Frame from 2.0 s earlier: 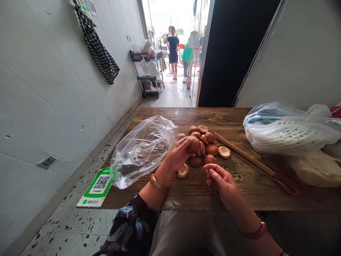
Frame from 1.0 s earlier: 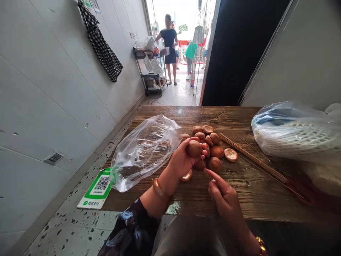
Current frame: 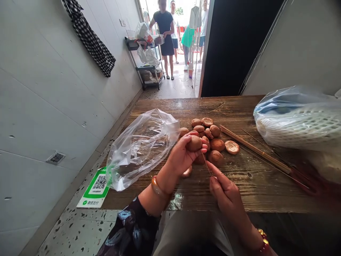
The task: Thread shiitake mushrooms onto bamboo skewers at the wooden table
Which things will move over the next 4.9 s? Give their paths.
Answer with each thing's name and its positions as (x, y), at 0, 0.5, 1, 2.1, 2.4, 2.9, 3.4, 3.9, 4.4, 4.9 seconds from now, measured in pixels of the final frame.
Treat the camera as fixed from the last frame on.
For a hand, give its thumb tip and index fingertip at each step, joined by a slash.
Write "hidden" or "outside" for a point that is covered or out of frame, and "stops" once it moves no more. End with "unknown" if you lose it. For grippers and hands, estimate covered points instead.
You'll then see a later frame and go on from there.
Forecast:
large brown shiitake mushroom: (194, 143) (196, 144) (197, 144) (206, 148) (209, 150) (206, 152) (201, 149) (203, 151) (205, 153) (211, 158)
left hand: (192, 136)/(199, 133) (195, 137)/(201, 134) (199, 138)/(199, 134) (212, 148)/(212, 141) (215, 150)/(214, 143) (211, 147)/(211, 138) (209, 145)/(209, 144) (212, 149)/(212, 147) (215, 151)/(215, 149) (221, 157)/(220, 154)
right hand: (210, 178)/(206, 162) (211, 178)/(206, 161) (210, 176)/(204, 161) (213, 175)/(206, 162) (215, 174)/(208, 162) (213, 174)/(205, 171) (210, 176)/(203, 179) (212, 176)/(204, 180) (213, 175)/(206, 180) (215, 172)/(210, 180)

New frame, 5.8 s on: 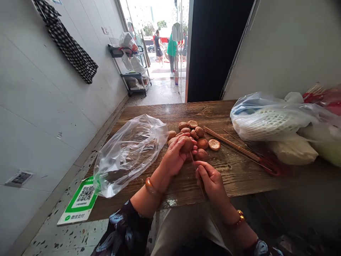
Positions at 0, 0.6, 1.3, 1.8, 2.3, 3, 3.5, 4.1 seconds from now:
large brown shiitake mushroom: (186, 145) (180, 143) (177, 143) (180, 145) (180, 145) (181, 144) (184, 145) (186, 146)
thin bamboo skewer: (197, 173) (195, 176) (196, 177) (199, 180) (198, 181) (199, 182) (201, 184) (203, 187)
thin bamboo skewer: hidden hidden (218, 167) (188, 172) (188, 170) (191, 169) stops
left hand: (186, 139)/(190, 135) (179, 136)/(183, 134) (175, 136)/(180, 134) (177, 138)/(183, 135) (177, 138)/(183, 136) (182, 138)/(184, 136) (188, 142)/(188, 137) (191, 144)/(191, 140)
right hand: (199, 166)/(192, 165) (227, 148)/(227, 146) (216, 163)/(215, 165) (189, 176)/(184, 174) (190, 174)/(184, 171) (190, 172)/(185, 172) (191, 171)/(187, 171) (191, 169)/(187, 168)

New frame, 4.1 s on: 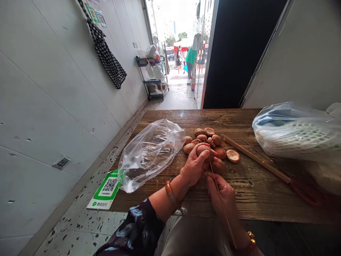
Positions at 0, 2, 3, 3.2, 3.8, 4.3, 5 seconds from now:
large brown shiitake mushroom: (205, 153) (206, 155) (204, 153) (197, 149) (199, 152) (204, 155) (208, 160)
thin bamboo skewer: (221, 199) (224, 203) (219, 191) (211, 188) (209, 191) (212, 182) (212, 180)
thin bamboo skewer: (208, 174) hidden hidden (205, 188) (204, 193) (206, 180) (209, 180)
left hand: (210, 151)/(209, 147) (213, 153)/(211, 148) (209, 150)/(209, 146) (200, 144)/(200, 140) (203, 146)/(203, 143) (205, 146)/(208, 147) (206, 146)/(213, 152)
right hand: (208, 177)/(203, 175) (208, 180)/(203, 172) (205, 172)/(200, 175) (208, 177)/(200, 176) (201, 185)/(194, 187) (205, 179)/(201, 185) (207, 177)/(200, 173)

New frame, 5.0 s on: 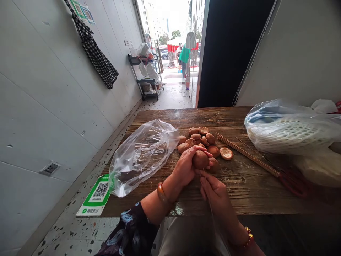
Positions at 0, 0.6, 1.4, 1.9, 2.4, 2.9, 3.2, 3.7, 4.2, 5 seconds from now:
large brown shiitake mushroom: (200, 160) (199, 159) (202, 161) (203, 161) (206, 162) (200, 162) (200, 162) (210, 159) (211, 156) (201, 163)
smaller brown shiitake mushroom: (181, 178) (181, 178) (181, 178) (181, 178) (181, 178) (181, 178) (181, 178) (181, 178) (186, 167) (183, 151)
thin bamboo skewer: (206, 180) (206, 177) (207, 176) (208, 176) (209, 177) (207, 179) (206, 183) (214, 194) (214, 189) (205, 178)
thin bamboo skewer: (202, 179) (201, 177) (203, 176) (204, 177) (204, 178) (204, 179) (202, 183) (211, 193) (211, 188) (202, 179)
left hand: (198, 146)/(206, 152) (195, 145)/(205, 148) (201, 148)/(208, 152) (204, 151)/(210, 152) (207, 153)/(211, 154) (197, 146)/(205, 149) (197, 146)/(204, 149) (191, 167)/(187, 162) (189, 179)/(193, 174) (190, 151)/(191, 143)
right hand: (201, 177)/(194, 173) (203, 176)/(198, 174) (204, 173)/(199, 176) (202, 173)/(200, 183) (204, 173)/(205, 186) (201, 175)/(197, 178) (201, 176)/(197, 177) (207, 172)/(202, 170) (208, 169)/(203, 168) (202, 177)/(197, 176)

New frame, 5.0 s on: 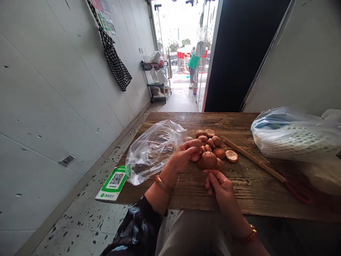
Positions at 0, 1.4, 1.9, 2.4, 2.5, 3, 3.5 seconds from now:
large brown shiitake mushroom: (208, 161) (200, 165) (202, 164) (204, 162) (205, 163) (204, 163) (197, 163)
thin bamboo skewer: (212, 175) (204, 179) (207, 177) (209, 176) (209, 176) (209, 176) (204, 175)
thin bamboo skewer: (208, 175) (202, 179) (204, 177) (206, 176) (206, 176) (205, 176) (200, 175)
left hand: (199, 148)/(200, 142) (189, 139)/(192, 137) (195, 142)/(196, 139) (199, 143)/(201, 142) (200, 144)/(202, 142) (192, 139)/(199, 138) (195, 144)/(196, 143)
right hand: (209, 172)/(204, 173) (202, 177)/(198, 180) (204, 175)/(200, 179) (206, 173)/(201, 177) (206, 173)/(201, 178) (205, 174)/(200, 178) (202, 176)/(198, 180)

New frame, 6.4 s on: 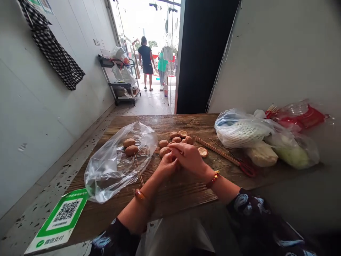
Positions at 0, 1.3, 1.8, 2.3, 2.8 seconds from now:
right hand: (173, 149)/(168, 147) (206, 144)/(206, 145) (205, 142)/(205, 144) (203, 140)/(203, 141) (202, 141)/(202, 141)

